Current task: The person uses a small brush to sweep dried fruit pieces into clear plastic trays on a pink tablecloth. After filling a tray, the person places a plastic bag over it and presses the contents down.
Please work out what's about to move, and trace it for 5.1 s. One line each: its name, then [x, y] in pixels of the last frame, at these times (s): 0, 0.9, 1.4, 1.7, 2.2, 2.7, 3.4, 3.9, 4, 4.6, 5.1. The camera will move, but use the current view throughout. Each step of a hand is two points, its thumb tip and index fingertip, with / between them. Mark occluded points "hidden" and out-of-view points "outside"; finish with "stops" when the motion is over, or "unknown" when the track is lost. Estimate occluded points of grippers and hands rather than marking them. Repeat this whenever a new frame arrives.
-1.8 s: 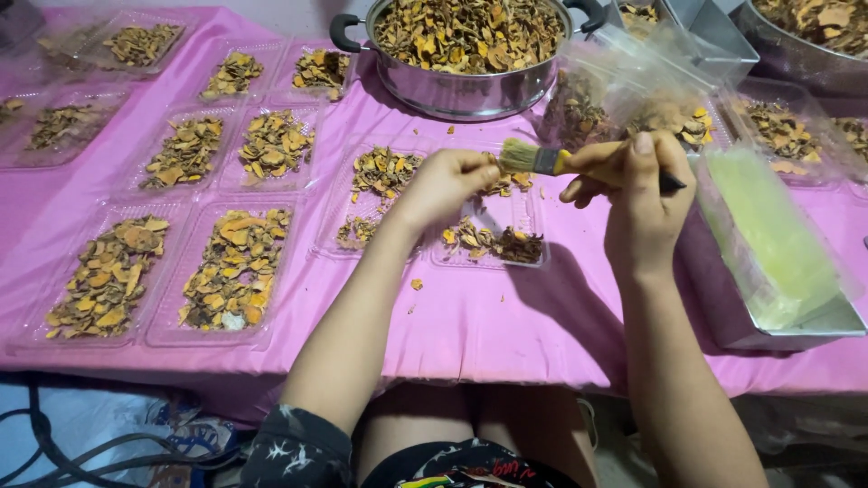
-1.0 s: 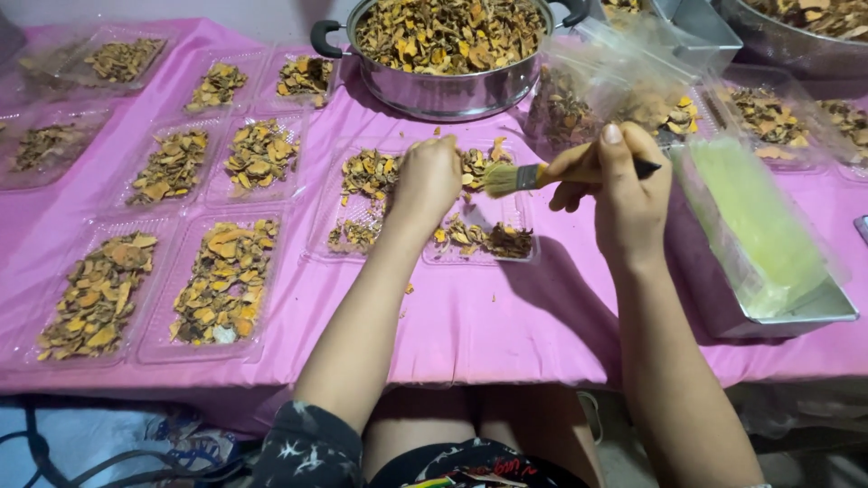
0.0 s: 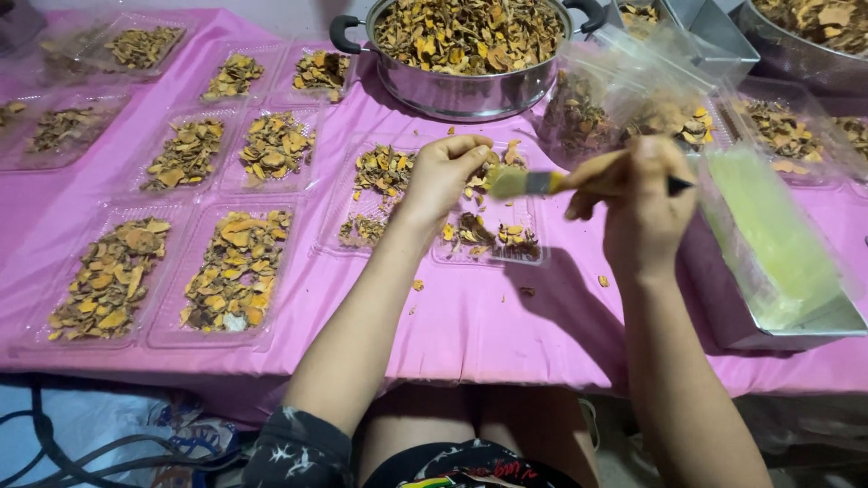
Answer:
small yellow-handled paintbrush: [575, 183] [664, 150] [672, 148] [706, 143] [693, 146] [682, 152] [681, 153] [681, 152] [680, 152] [611, 169] [622, 161]
left hand: [488, 150]/[494, 139] [473, 164]/[484, 166] [583, 283]/[588, 289] [580, 263]/[576, 270] [513, 286]/[519, 283] [499, 255]/[508, 257] [549, 193]/[557, 191] [545, 186]/[548, 179] [553, 186]/[540, 182] [499, 144]/[496, 149] [526, 169]/[531, 168]
right hand: [648, 142]/[616, 184] [757, 123]/[708, 152] [769, 125]/[724, 149] [805, 131]/[761, 145] [785, 122]/[741, 144] [766, 125]/[728, 147] [752, 126]/[720, 153] [757, 123]/[724, 151] [758, 125]/[724, 151] [662, 126]/[638, 166] [674, 123]/[642, 154]

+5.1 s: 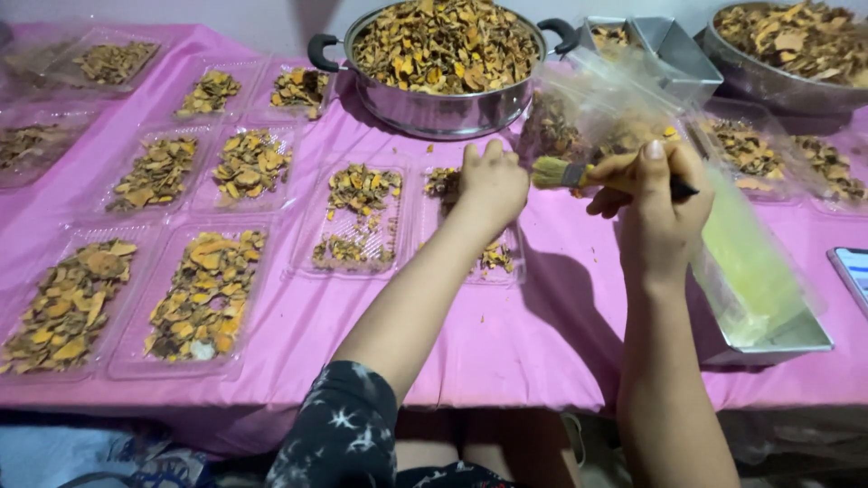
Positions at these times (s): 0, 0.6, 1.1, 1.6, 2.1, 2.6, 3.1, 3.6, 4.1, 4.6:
small yellow-handled paintbrush: [605, 178] [634, 157] [541, 182] [554, 176] [553, 193] [555, 193] [572, 183] [591, 187] [533, 169] [549, 153]
left hand: [512, 184]/[517, 182] [526, 171]/[531, 177] [489, 162]/[491, 153] [422, 178]/[417, 176] [481, 269]/[480, 251] [482, 230]/[496, 227] [480, 203]/[491, 196] [486, 182]/[493, 188] [456, 177]/[456, 172] [468, 178]/[470, 178]
right hand: [654, 142]/[624, 171] [711, 147]/[677, 168] [591, 153]/[573, 181] [583, 151]/[565, 176] [566, 154]/[555, 191] [586, 158]/[582, 190] [643, 160]/[608, 195] [641, 150]/[609, 188] [533, 163]/[519, 163] [564, 143]/[544, 148]

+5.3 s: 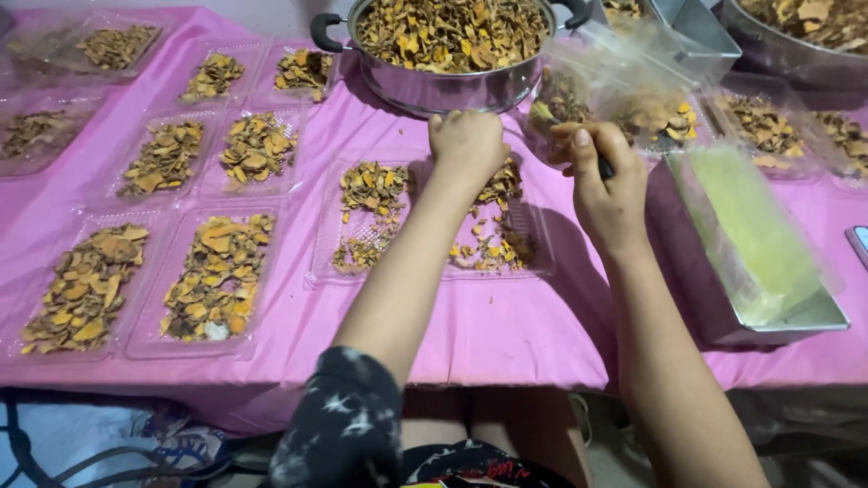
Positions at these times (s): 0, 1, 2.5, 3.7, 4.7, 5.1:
small yellow-handled paintbrush: [567, 138] [569, 139] [600, 225] [562, 248] [561, 238] [583, 264]
left hand: [502, 145]/[489, 142] [501, 250]/[512, 247] [502, 199]/[512, 203] [468, 256]/[465, 237] [458, 249]/[449, 257] [463, 269]/[453, 262]
right hand: [582, 129]/[556, 132] [584, 127]/[559, 133] [674, 227]/[634, 238] [581, 231]/[556, 252] [586, 226]/[557, 230] [618, 243]/[580, 260]

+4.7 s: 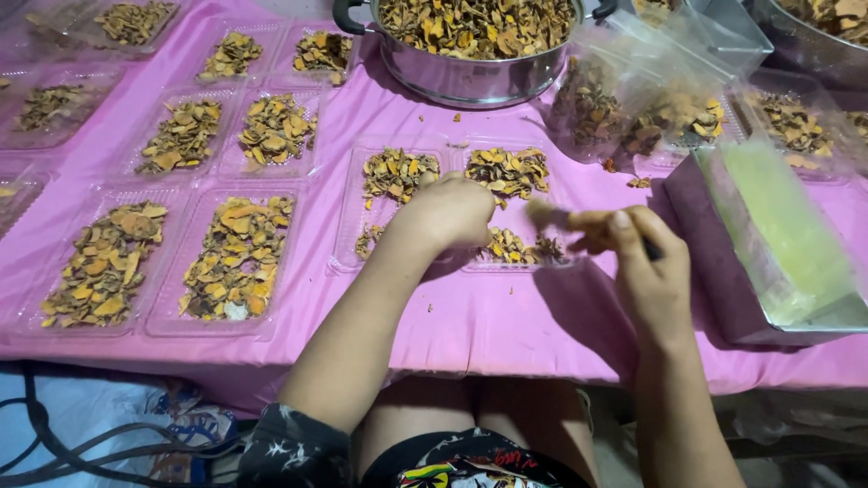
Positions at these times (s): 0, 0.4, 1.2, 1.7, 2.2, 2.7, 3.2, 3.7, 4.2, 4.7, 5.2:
small yellow-handled paintbrush: [586, 228] [608, 254] [645, 230] [653, 226] [650, 225] [648, 227] [619, 239] [591, 236] [614, 239] [598, 262] [608, 253]
left hand: [477, 237]/[467, 245] [481, 257]/[471, 250] [521, 259]/[504, 247] [524, 210]/[516, 216] [509, 257]/[529, 241] [516, 221]/[543, 204] [515, 187]/[542, 158] [516, 188]/[544, 157] [494, 155]/[531, 140] [496, 252]/[489, 239] [537, 267]/[499, 233]
right hand: [613, 215]/[581, 220] [648, 233]/[604, 251] [750, 215]/[694, 236] [768, 213]/[707, 231] [764, 214]/[703, 232] [754, 213]/[698, 232] [692, 246]/[658, 259] [650, 244]/[625, 261] [670, 244]/[641, 263] [622, 242]/[592, 269] [655, 251]/[620, 266]

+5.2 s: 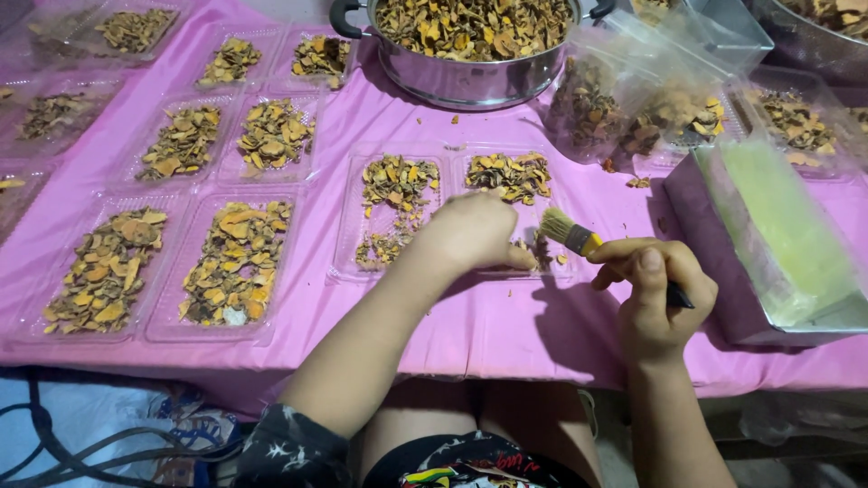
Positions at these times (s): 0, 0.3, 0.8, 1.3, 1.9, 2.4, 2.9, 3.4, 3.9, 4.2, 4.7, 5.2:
small yellow-handled paintbrush: [605, 253] [606, 258] [610, 257] [607, 258] [611, 253] [587, 254] [606, 228] [600, 248] [619, 257] [606, 274] [586, 246] [605, 249]
left hand: [536, 268]/[497, 235] [540, 253]/[511, 234] [496, 265]/[496, 247] [503, 248]/[513, 229] [498, 237]/[497, 247] [513, 203]/[528, 205] [522, 187]/[535, 170] [535, 165]/[549, 150] [503, 199]/[503, 191] [479, 273]/[481, 254] [500, 271]/[483, 246] [520, 265]/[497, 251]
right hand: [651, 251]/[617, 266] [666, 256]/[633, 278] [659, 245]/[630, 272] [659, 249]/[631, 274] [665, 244]/[635, 271] [637, 250]/[609, 273] [692, 251]/[652, 266] [663, 246]/[632, 272] [649, 245]/[617, 268] [632, 249]/[606, 289] [604, 235]/[582, 252] [640, 240]/[611, 264]

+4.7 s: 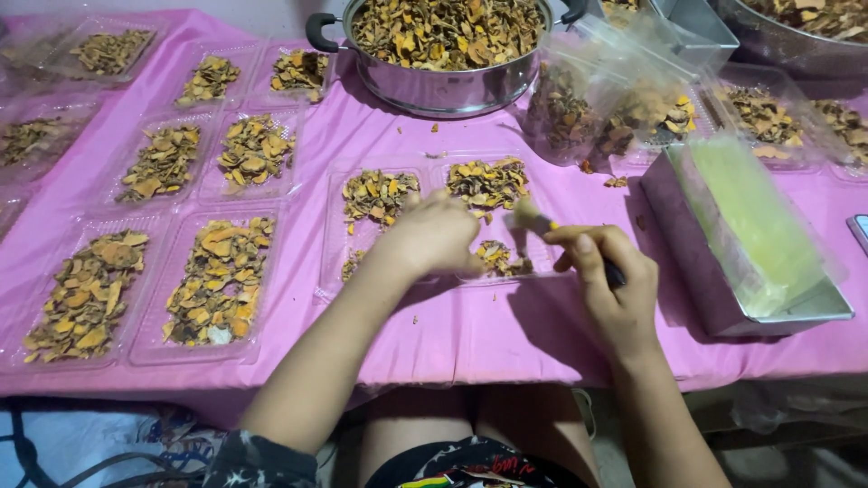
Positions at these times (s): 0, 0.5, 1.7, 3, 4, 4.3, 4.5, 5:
small yellow-handled paintbrush: [564, 240] [583, 242] [615, 237] [563, 282] [602, 271] stops
left hand: [486, 270]/[468, 246] [505, 262]/[482, 250] [506, 197]/[507, 211] [495, 265]/[484, 256] [511, 262]/[497, 252] [502, 251]/[495, 245] [515, 271]/[508, 248] [514, 256]/[509, 262]
right hand: [580, 228]/[561, 246] [615, 232]/[590, 257] [690, 248]/[660, 262] [584, 277]/[556, 299] [651, 274]/[625, 297] stops

